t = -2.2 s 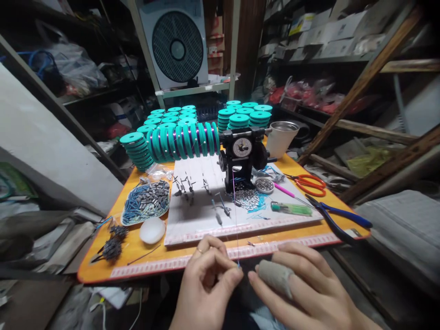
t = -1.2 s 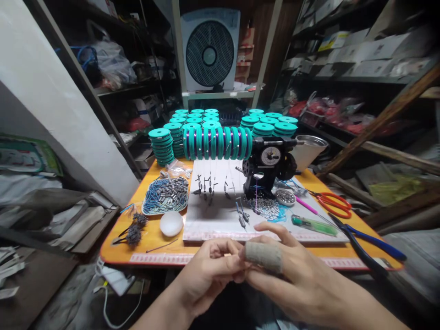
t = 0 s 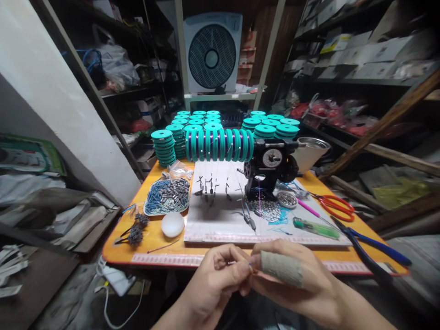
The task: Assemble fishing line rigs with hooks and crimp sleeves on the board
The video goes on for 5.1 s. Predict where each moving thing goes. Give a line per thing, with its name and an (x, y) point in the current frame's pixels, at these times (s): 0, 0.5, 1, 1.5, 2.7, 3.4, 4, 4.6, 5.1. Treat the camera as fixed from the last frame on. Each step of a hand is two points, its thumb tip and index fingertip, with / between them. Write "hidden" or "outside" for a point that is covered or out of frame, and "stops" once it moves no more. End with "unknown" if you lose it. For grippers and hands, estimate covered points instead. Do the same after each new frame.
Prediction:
left hand: (255, 262)/(245, 276) (249, 279)/(267, 284) (255, 263)/(246, 282) (253, 273)/(258, 287) (255, 266)/(249, 284) (255, 268)/(247, 285) (253, 277)/(262, 288) (251, 271)/(256, 282) (237, 267)/(247, 276)

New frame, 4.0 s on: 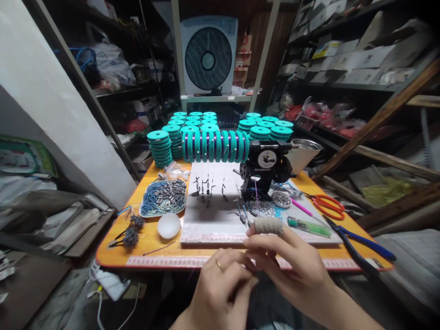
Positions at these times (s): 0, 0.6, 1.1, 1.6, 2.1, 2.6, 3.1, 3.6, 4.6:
left hand: (248, 276)/(257, 287) (246, 270)/(251, 281) (233, 267)/(243, 276) (228, 247)/(227, 246) (240, 239)/(240, 243) (247, 255)/(245, 261) (247, 255)/(245, 261) (248, 257)/(247, 260) (230, 275)/(245, 272)
right hand: (261, 252)/(249, 255) (255, 270)/(257, 277) (256, 264)/(241, 254) (264, 261)/(254, 259) (261, 263)/(256, 261) (259, 255)/(256, 254) (260, 254)/(256, 257) (257, 255)/(252, 258) (256, 271)/(245, 262)

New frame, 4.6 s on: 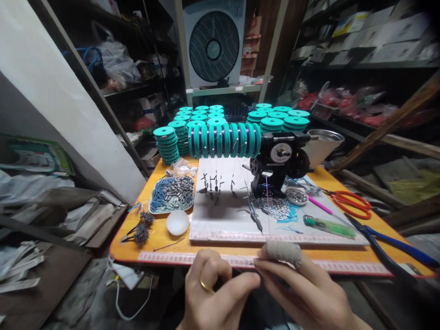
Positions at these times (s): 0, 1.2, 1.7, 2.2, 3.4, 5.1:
fishing line rig with dark sinker: (258, 225) (228, 234) (236, 230) (242, 227) hidden hidden
left hand: (242, 277)/(259, 275) (178, 258)/(180, 254) (181, 273)/(188, 268) (228, 269)/(232, 266) unknown
right hand: (271, 274)/(259, 264) (220, 290)/(212, 284) unknown

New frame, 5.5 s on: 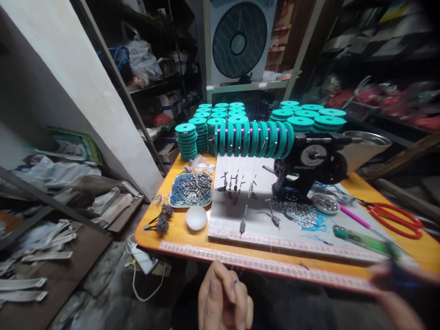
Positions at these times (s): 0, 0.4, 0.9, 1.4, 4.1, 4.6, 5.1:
red-handled scissors: (390, 216) (390, 216) (390, 216) (390, 216) hidden (400, 215) (409, 216)
fishing line rig with dark sinker: hidden hidden (234, 194) (233, 192) (249, 223) (248, 218) (238, 195)

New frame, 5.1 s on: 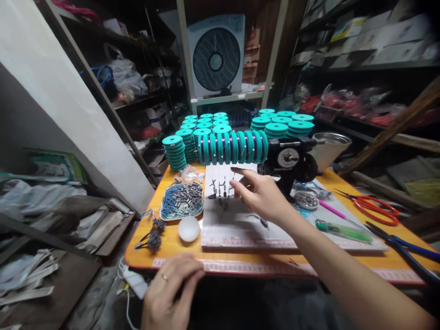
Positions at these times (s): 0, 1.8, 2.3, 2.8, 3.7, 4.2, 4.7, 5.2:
fishing line rig with dark sinker: (225, 202) hidden hidden (246, 228) (239, 230) (244, 224) (243, 223) (238, 221)
small blue sleeve: hidden hidden (300, 237) (290, 250) (287, 285) (291, 282) (298, 286) (293, 290)
right hand: (233, 184)/(228, 177) (309, 249)/(296, 232) (304, 245)/(298, 243) (300, 251)/(294, 251) (289, 292)/(294, 293) (296, 278)/(295, 281) (303, 280)/(290, 284) (297, 282)/(285, 287)

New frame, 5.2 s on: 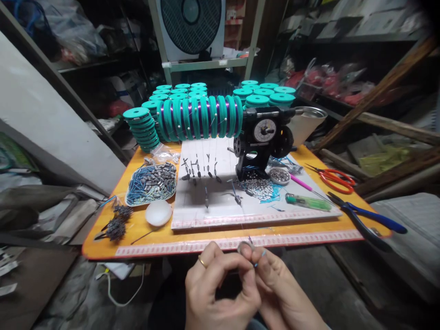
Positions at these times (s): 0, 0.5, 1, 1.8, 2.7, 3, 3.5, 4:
fishing line rig with dark sinker: (207, 202) (205, 202) (207, 195) (208, 184) (209, 191) (209, 194) stops
small blue sleeve: (255, 266) (254, 268) hidden hidden (242, 248) (236, 249) (236, 250) (240, 255)
left hand: (241, 264)/(251, 269) (239, 264)/(249, 270) (244, 265)/(257, 260) (238, 262)/(241, 257) (230, 252)/(236, 253) (230, 250)/(230, 253) (230, 251)/(232, 256) (231, 257)/(235, 262)
right hand: (259, 259)/(249, 262) (258, 260)/(250, 262) (250, 258)/(251, 270) (239, 257)/(241, 263) (293, 190)/(282, 186) (280, 171)/(283, 171) (280, 228)/(264, 221) (255, 256)/(257, 231)

